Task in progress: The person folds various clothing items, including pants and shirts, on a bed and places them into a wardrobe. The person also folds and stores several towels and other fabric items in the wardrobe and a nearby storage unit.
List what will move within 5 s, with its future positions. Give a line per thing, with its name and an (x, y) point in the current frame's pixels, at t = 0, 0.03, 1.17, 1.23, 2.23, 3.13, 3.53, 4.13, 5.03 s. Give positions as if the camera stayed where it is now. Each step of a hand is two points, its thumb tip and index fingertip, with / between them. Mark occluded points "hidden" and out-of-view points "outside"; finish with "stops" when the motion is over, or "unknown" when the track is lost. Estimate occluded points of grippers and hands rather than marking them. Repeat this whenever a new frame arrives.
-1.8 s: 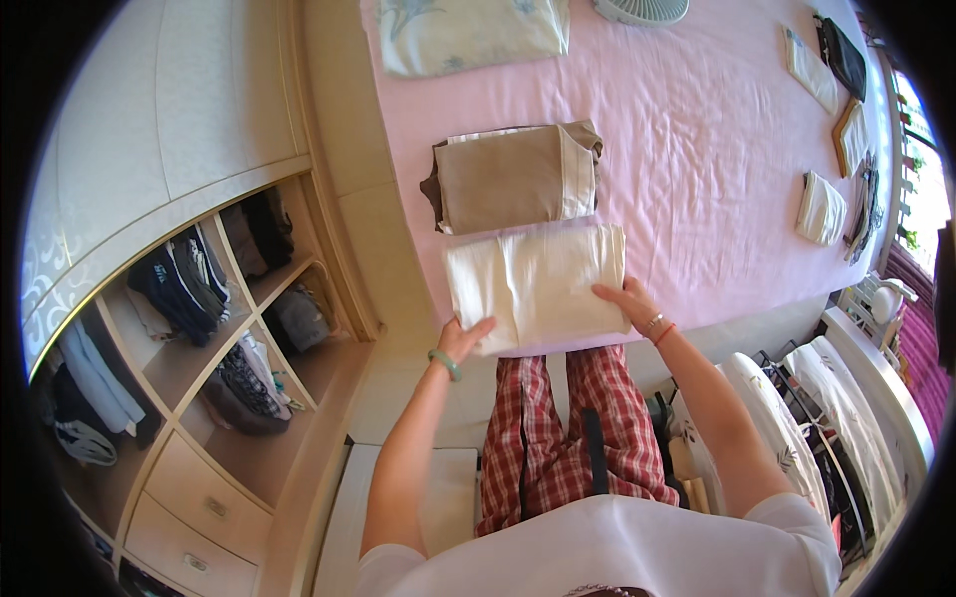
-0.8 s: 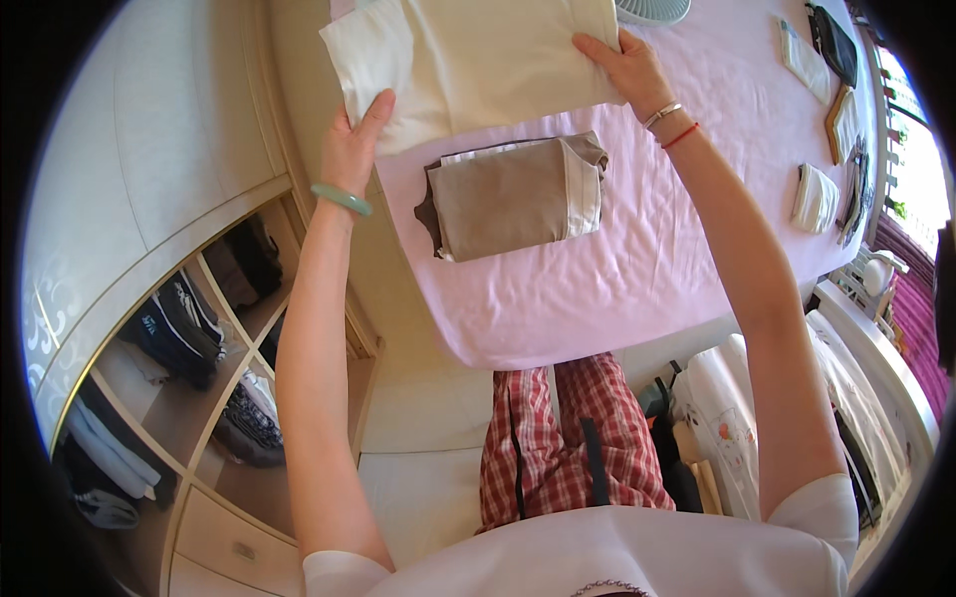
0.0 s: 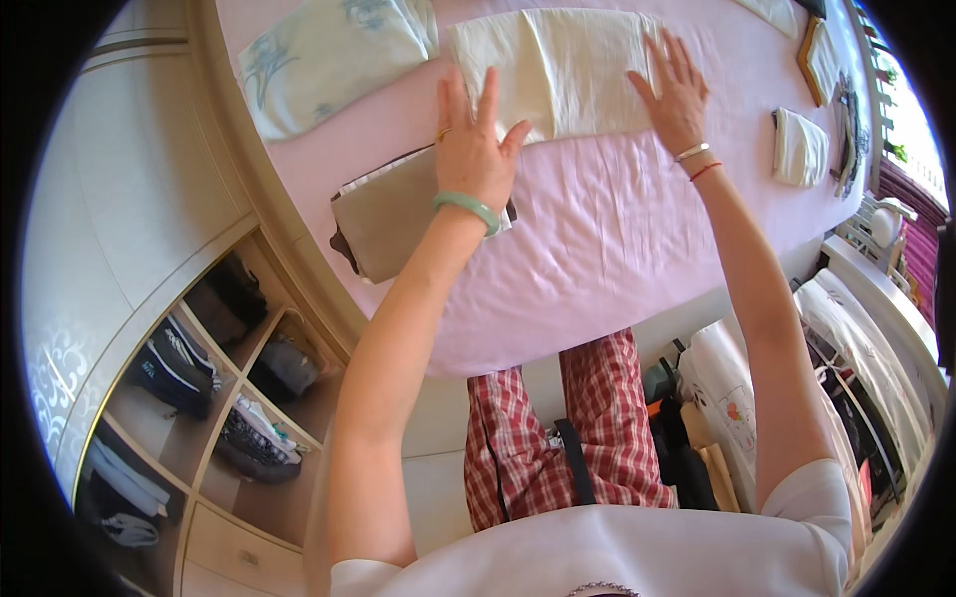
folded plain white garment: (799, 148) (799, 148) (799, 148) (799, 148) (805, 151) (723, 232) (622, 338) (509, 406) (273, 472)
left hand: (525, 123)/(497, 69) (532, 121)/(507, 66) (640, 294)/(653, 265) (637, 313)/(649, 286) (777, 140)/(751, 138) (680, 242)/(656, 238) (586, 338)/(568, 329) (488, 394)/(482, 382) (302, 478)/(300, 474)
right hand: (630, 74)/(649, 34) (616, 76)/(631, 35) (676, 247)/(682, 216) (678, 262)/(683, 232) (804, 150)/(787, 152) (722, 224)/(711, 210) (638, 306)/(630, 288) (531, 358)/(527, 336) (285, 465)/(295, 442)

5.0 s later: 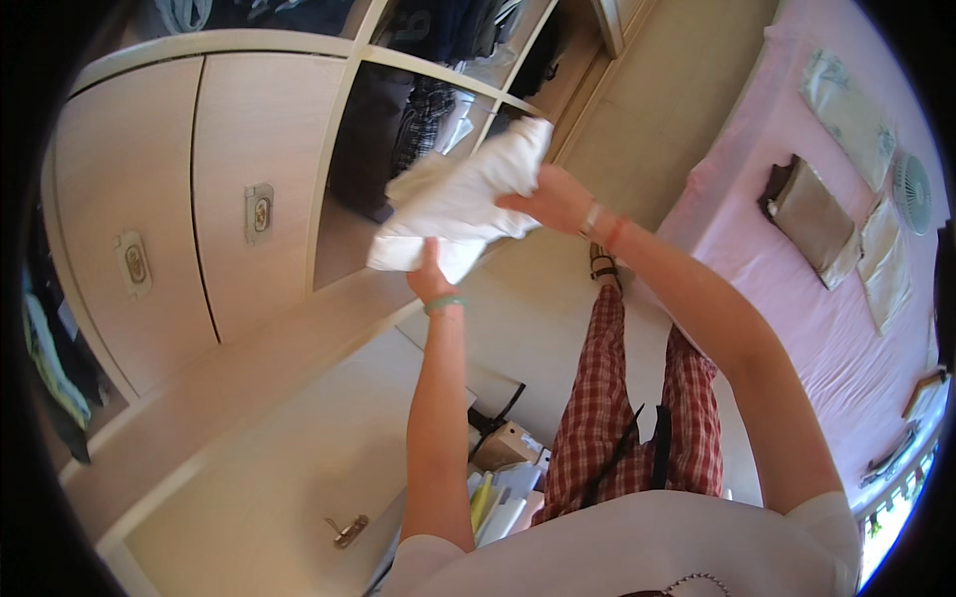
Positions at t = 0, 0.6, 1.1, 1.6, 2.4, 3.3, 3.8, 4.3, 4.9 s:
folded plain white garment: (460, 194) (387, 160) (391, 156) (380, 154) (367, 145) stops
left hand: (430, 238)/(419, 233) (343, 181)/(331, 195) (348, 163)/(341, 165) (348, 179)/(346, 182) (694, 267)/(711, 258) (870, 349)/(875, 351) (910, 357)/(909, 358) (924, 296)/(914, 288) (921, 294)/(917, 289)
right hand: (496, 205)/(522, 203) (362, 104)/(359, 86) (376, 141)/(368, 109) (406, 137)/(398, 105) (776, 283)/(752, 258) (866, 430)/(870, 397) (897, 416)/(901, 390) (920, 357)/(916, 335) (924, 335)/(919, 324)

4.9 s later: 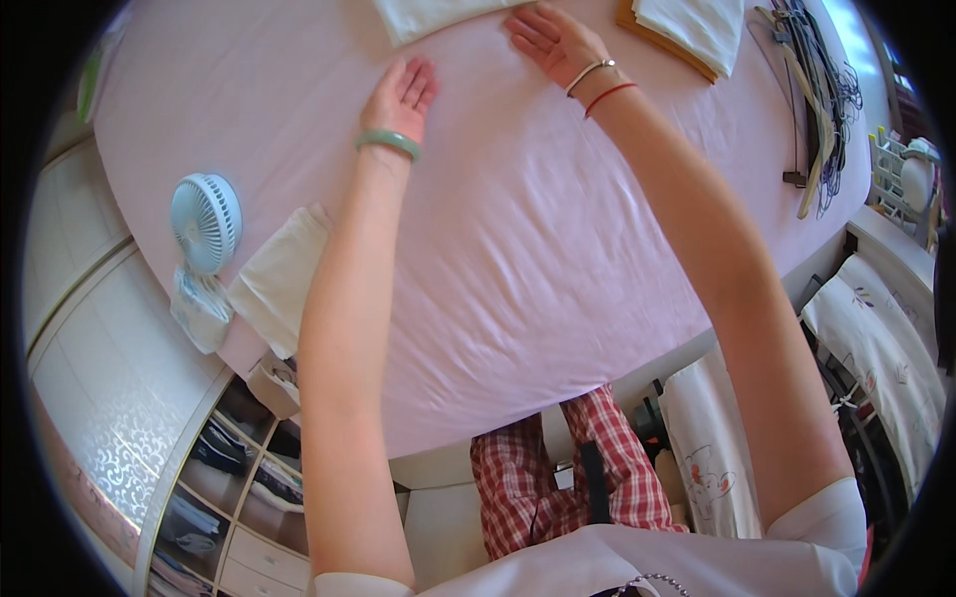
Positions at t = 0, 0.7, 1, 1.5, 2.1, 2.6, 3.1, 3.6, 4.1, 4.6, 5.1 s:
white shirt with blue print: (441, 13) (504, 200) (506, 284) (488, 331) (421, 412) (389, 455) (354, 527) (332, 582) outside outside outside
left hand: (402, 55)/(409, 57) (459, 276)/(464, 261) (471, 327)/(478, 313) (457, 331)/(462, 324) (406, 409)/(416, 402) (383, 454)/(392, 443) (361, 520)/(365, 500) (352, 576)/(347, 559) outside/(318, 593) outside outside
right hand: outside/(526, 5) (570, 217)/(560, 219) (600, 251)/(588, 253) (535, 290)/(551, 271) (452, 379)/(467, 361) (403, 426)/(416, 409) (349, 495)/(358, 472) (304, 555)/(311, 536) (279, 587)/(281, 574) outside outside

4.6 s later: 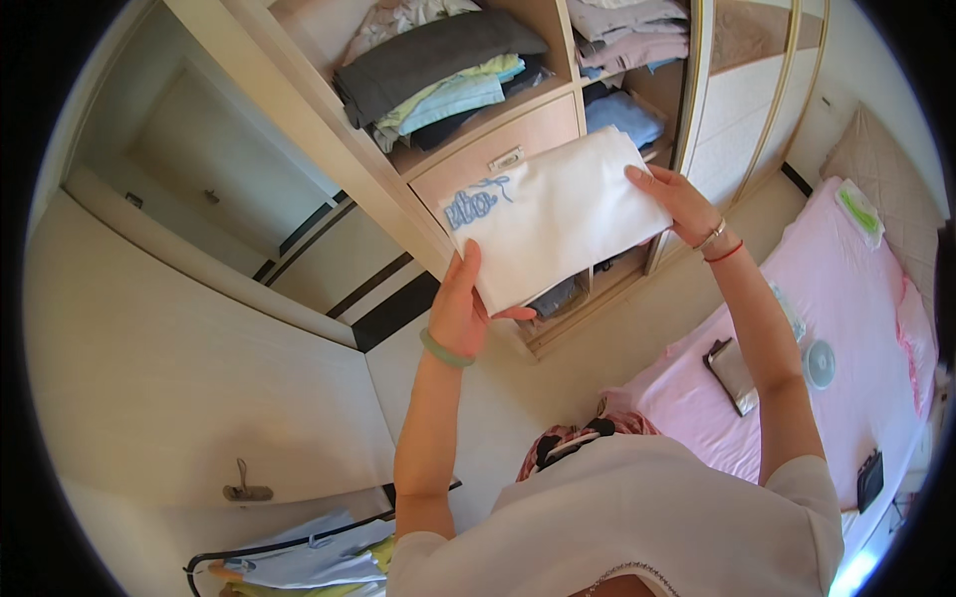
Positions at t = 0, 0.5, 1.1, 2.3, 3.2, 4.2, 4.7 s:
white shirt with blue print: (556, 218) (482, 67) (427, 36) (432, 41) (462, 51) (462, 51) hidden
left hand: (475, 243)/(498, 229) (412, 105)/(414, 94) (371, 72)/(346, 65) (403, 73)/(376, 69) (589, 254)/(617, 238) (787, 560)/(794, 564) (791, 586)/(790, 589)
right hand: (630, 172)/(617, 181) (545, 31)/(546, 47) (470, 7)/(477, 21) (482, 35)/(481, 23) (726, 287)/(694, 257) outside outside

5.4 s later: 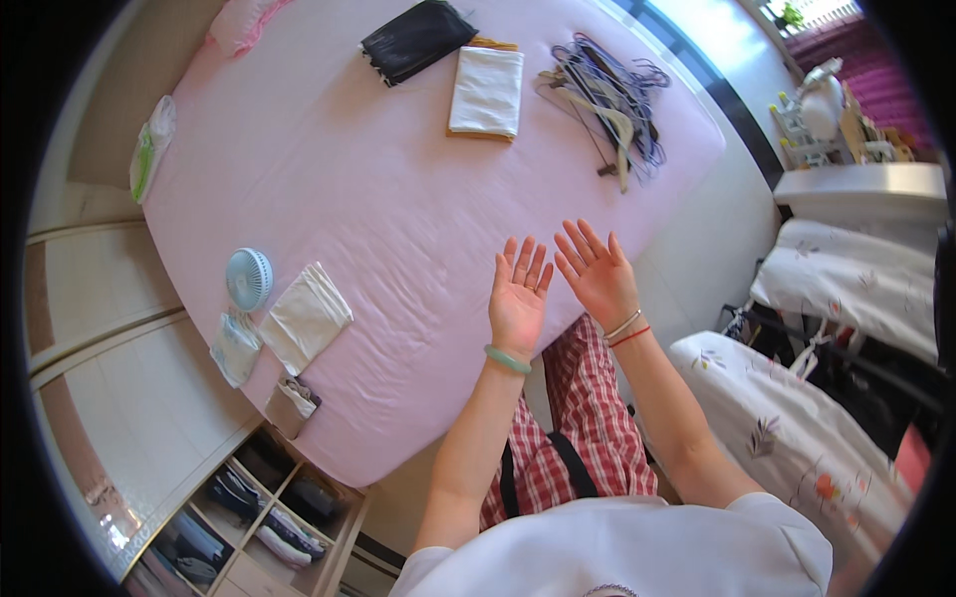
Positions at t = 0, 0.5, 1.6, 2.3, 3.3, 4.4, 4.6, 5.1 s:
stack of folded black clothes: (418, 39) (418, 39) hidden (410, 48) (394, 192) (426, 263) (437, 267) (437, 267)
white and mustard folded clothes: (485, 91) (485, 91) (485, 91) (485, 91) (485, 91) (485, 91) (485, 91) (505, 118)
left hand: (497, 257)/(515, 240) (491, 192)/(500, 192) (521, 266)/(516, 248) (450, 198)/(411, 180) (524, 304)/(507, 279) (437, 303)/(411, 297) (442, 256)/(417, 245) (490, 158)/(493, 163)
right hand: (614, 234)/(578, 222) (547, 143)/(537, 149) (454, 157)/(448, 168) (411, 50)/(411, 62) (416, 225)/(419, 226) (459, 241)/(468, 216) (512, 184)/(512, 186) (530, 143)/(530, 149)

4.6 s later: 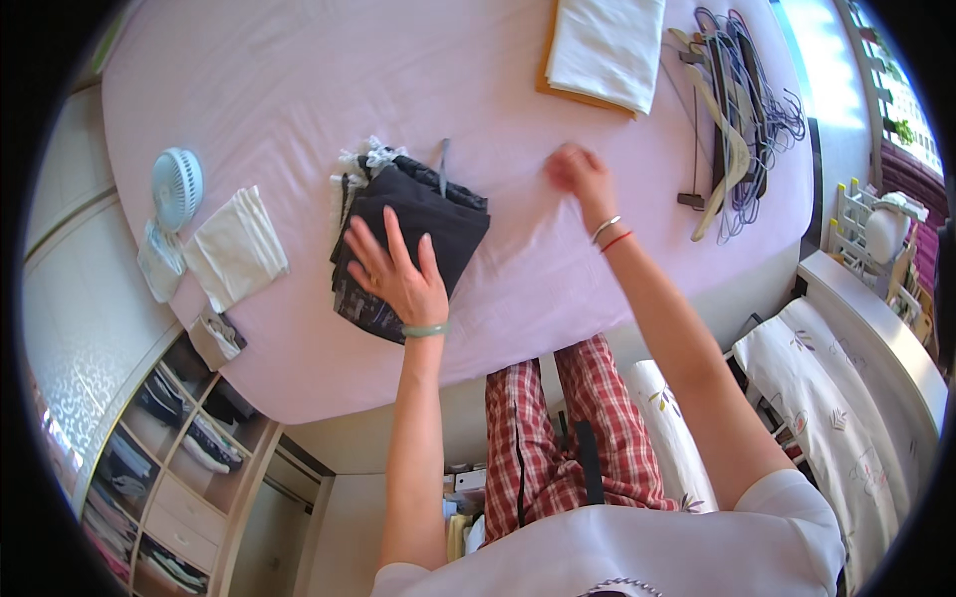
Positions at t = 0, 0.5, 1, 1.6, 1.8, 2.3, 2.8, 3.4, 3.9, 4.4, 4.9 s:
white and mustard folded clothes: (603, 48) (589, 65) (576, 211) (572, 214) (602, 244) (703, 368) (744, 450) (759, 467) (774, 474) (792, 463) (800, 459)
left hand: (428, 235)/(394, 209) (554, 107)/(548, 107) (531, 253)/(528, 244) (523, 245)/(525, 238) (544, 271)/(539, 258) (670, 363)/(658, 343) (740, 447)/(724, 427) (769, 462)/(755, 447) (771, 440)/(753, 439) (772, 436)/(757, 441) (792, 425)/(781, 426)
right hand: (565, 150)/(560, 148) (617, 108)/(607, 111) (624, 230)/(614, 223) (627, 195)/(624, 166) (658, 235)/(655, 204) (735, 390)/(741, 366) (748, 470)/(750, 458) (757, 485)/(755, 477) (777, 497)/(770, 495) (809, 483)/(807, 488) (815, 478)/(811, 477)

